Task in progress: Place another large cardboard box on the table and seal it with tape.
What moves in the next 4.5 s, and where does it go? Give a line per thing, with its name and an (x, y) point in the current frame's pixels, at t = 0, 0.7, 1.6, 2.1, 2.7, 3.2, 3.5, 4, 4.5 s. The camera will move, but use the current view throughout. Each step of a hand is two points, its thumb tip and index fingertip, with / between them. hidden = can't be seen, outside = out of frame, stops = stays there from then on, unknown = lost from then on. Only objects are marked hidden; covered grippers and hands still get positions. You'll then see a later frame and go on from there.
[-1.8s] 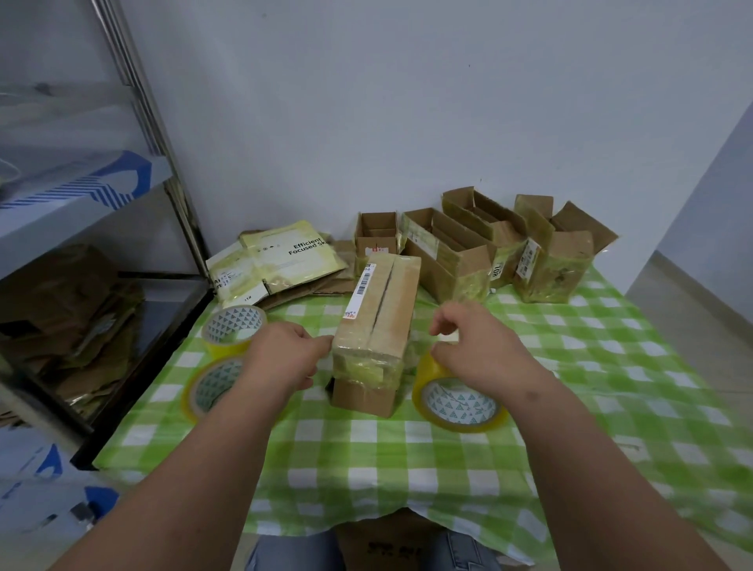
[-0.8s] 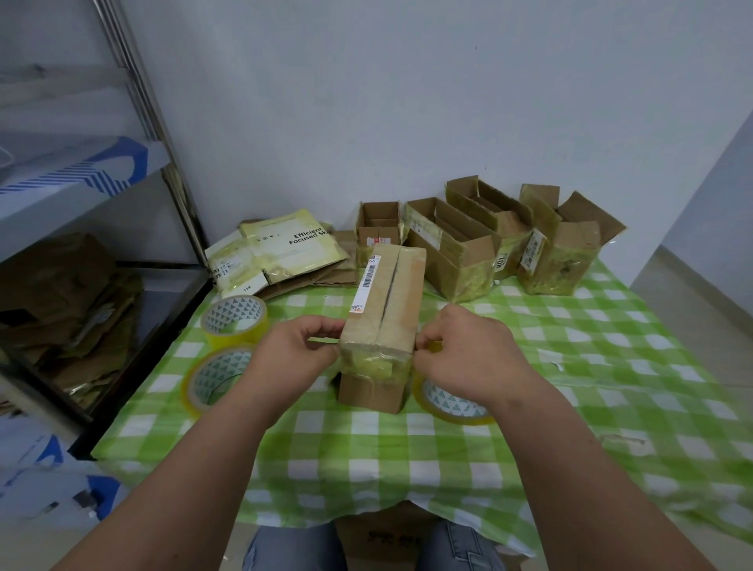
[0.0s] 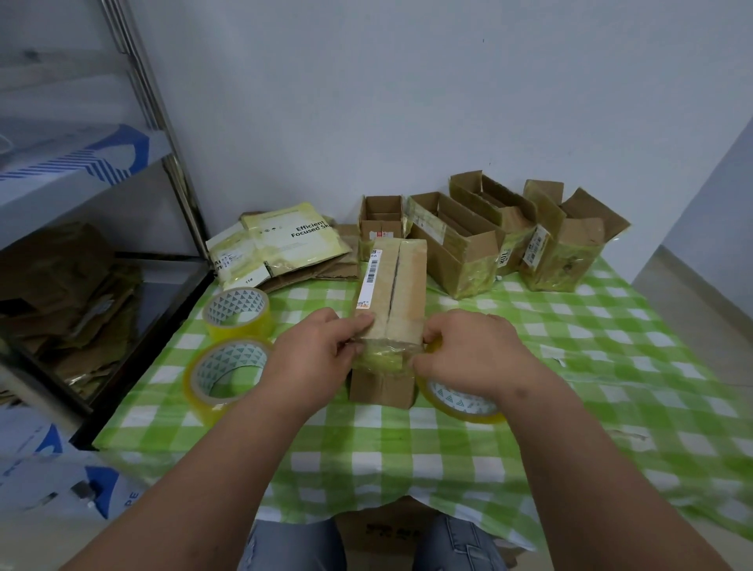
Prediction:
brown dezone cardboard box: (388, 320) (390, 321) (388, 321) (394, 315) (399, 300) (399, 291) (400, 285) (390, 278) (390, 278)
yellowish packing tape roll: (460, 390) (455, 389) (457, 389) (429, 388) (384, 377) (380, 373) (387, 385) stops
left hand: (357, 340)/(372, 305) (358, 342)/(371, 315) (371, 343)/(368, 317) (336, 316)/(348, 295) (364, 319)/(335, 273) (353, 302)/(330, 266) (352, 290)/(334, 271) (352, 305)/(328, 318) (362, 332)/(353, 346)
right hand: (412, 346)/(425, 348) (403, 337)/(431, 350) (402, 342)/(421, 342) (433, 370)/(423, 357) (384, 369)/(376, 352) (379, 362)/(383, 374) (386, 350)/(386, 377) (388, 359)/(421, 384) (434, 344)/(428, 324)

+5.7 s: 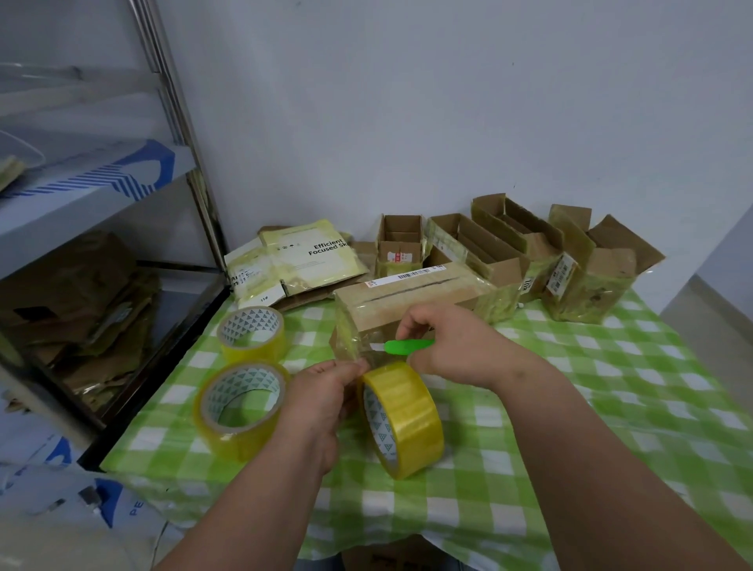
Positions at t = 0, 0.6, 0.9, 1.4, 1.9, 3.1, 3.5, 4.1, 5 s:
yellowish packing tape roll: (399, 419) (401, 421) (405, 421) (401, 422) (402, 422) (424, 404) (421, 407) (417, 410) (413, 416)
green utility knife: (406, 346) (384, 344) (375, 347) (429, 354) hidden hidden hidden hidden hidden
left hand: (370, 364)/(368, 368) (374, 362)/(370, 366) (374, 363)/(371, 367) (372, 363)/(367, 365) (375, 366)/(368, 367) (377, 342)/(380, 302) (360, 341)/(379, 308) (401, 348)/(396, 332) (402, 344)/(408, 350)
right hand: (410, 360)/(398, 343) (392, 335)/(382, 337) (384, 339)/(379, 345) (448, 355)/(442, 362) (379, 346)/(383, 361) (425, 342)/(426, 349) (421, 343)/(422, 346) (412, 343)/(414, 348) (408, 345)/(415, 357)

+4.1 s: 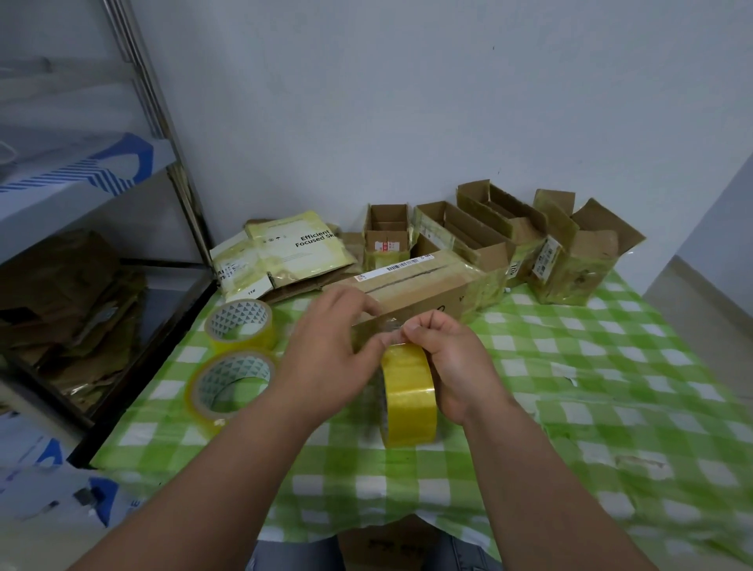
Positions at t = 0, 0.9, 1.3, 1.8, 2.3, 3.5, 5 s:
brown dezone cardboard box: (398, 297) (398, 297) (398, 297) (398, 297) (404, 303) (384, 311) (386, 323)
yellowish packing tape roll: (407, 394) (401, 400) (391, 373) (389, 399) (393, 412) stops
left hand: (388, 333)/(382, 318) (389, 329)/(395, 336) (359, 312)/(357, 322) (345, 377)/(332, 381) (345, 285)/(308, 295) (314, 277)/(307, 277) (343, 292)/(311, 300)
right hand: (400, 329)/(402, 334) (395, 331)/(402, 343) (376, 360)/(405, 315) (373, 421)/(359, 390) (460, 292)/(487, 273) (455, 285)/(460, 262) (427, 278)/(460, 285)

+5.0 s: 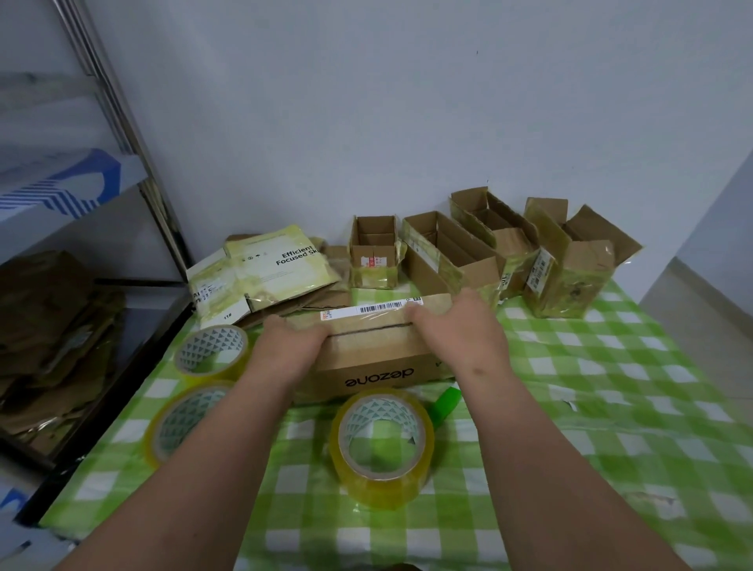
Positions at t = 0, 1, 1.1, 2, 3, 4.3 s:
brown dezone cardboard box: (371, 347) (382, 309) (381, 309) (428, 326) outside (595, 277)
left hand: (324, 316)/(291, 324) (293, 302)/(282, 303) (288, 305)/(277, 296) (331, 300)/(324, 269) (502, 329)/(490, 281) (413, 273)/(426, 250)
right hand: (412, 299)/(449, 304) (464, 299)/(484, 284) (472, 307)/(488, 286) (515, 394)/(513, 314) (703, 367)/outside (567, 303)/(641, 284)

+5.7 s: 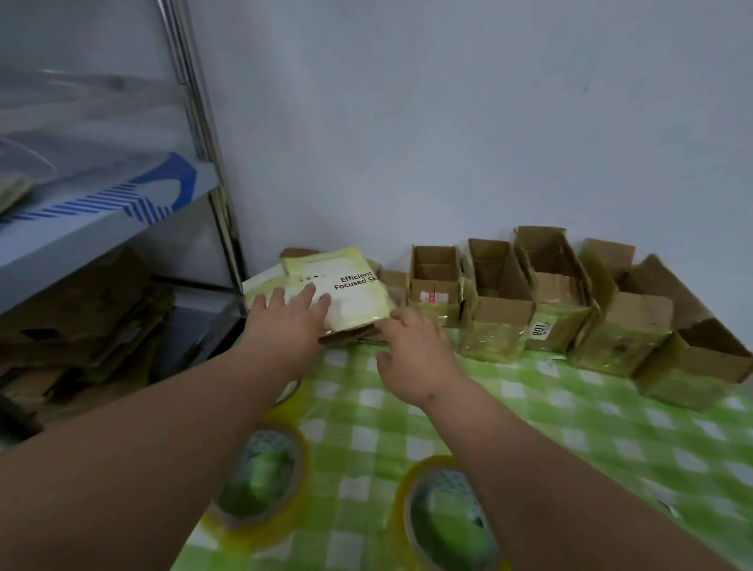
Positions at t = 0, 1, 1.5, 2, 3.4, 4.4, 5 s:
white and yellow printed cardboard box: (337, 291) (425, 313) (437, 316) (442, 397) (457, 414) (447, 406) (451, 422)
left hand: (320, 339)/(326, 287) (387, 269)/(408, 260) (390, 232)/(410, 221) (395, 300)/(386, 308) (384, 365)/(406, 333) (375, 331)/(393, 309) (404, 345)/(400, 299)
right hand: (382, 349)/(379, 320) (521, 287)/(551, 261) (530, 327)/(521, 299) (526, 338)/(523, 355) (512, 348)/(500, 377) (489, 344)/(477, 320) (494, 348)/(492, 308)

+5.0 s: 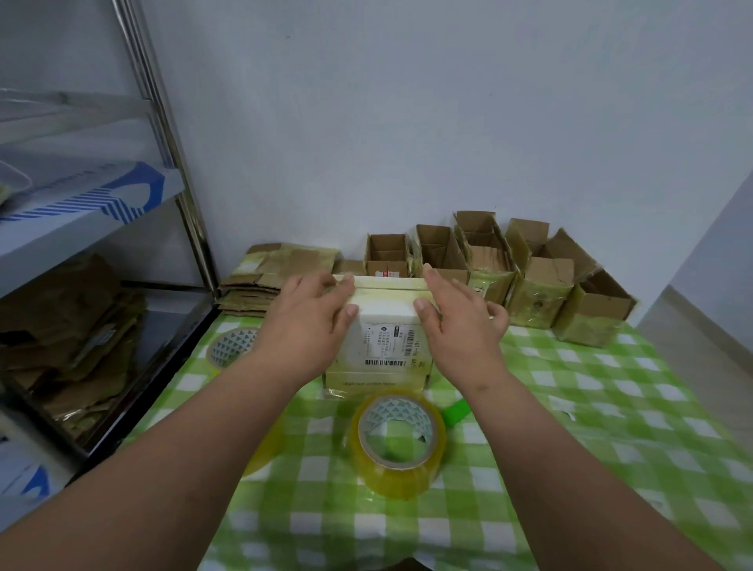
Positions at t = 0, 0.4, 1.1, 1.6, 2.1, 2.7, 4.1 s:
yellowish packing tape roll: (397, 443) (394, 446) (399, 430) (403, 400) (404, 363) (429, 352) (526, 274)
left hand: (351, 299)/(348, 267) (339, 311)/(335, 276) (354, 421)/(374, 402) (361, 367)/(365, 376) (347, 311)/(355, 334) (378, 282)/(366, 291) (310, 232)/(322, 240)
right hand: (421, 296)/(421, 269) (379, 370)/(399, 391) (392, 453)/(403, 451) (399, 415)/(404, 417) (410, 364)/(414, 374) (429, 309)/(459, 349) (505, 216)/(505, 230)

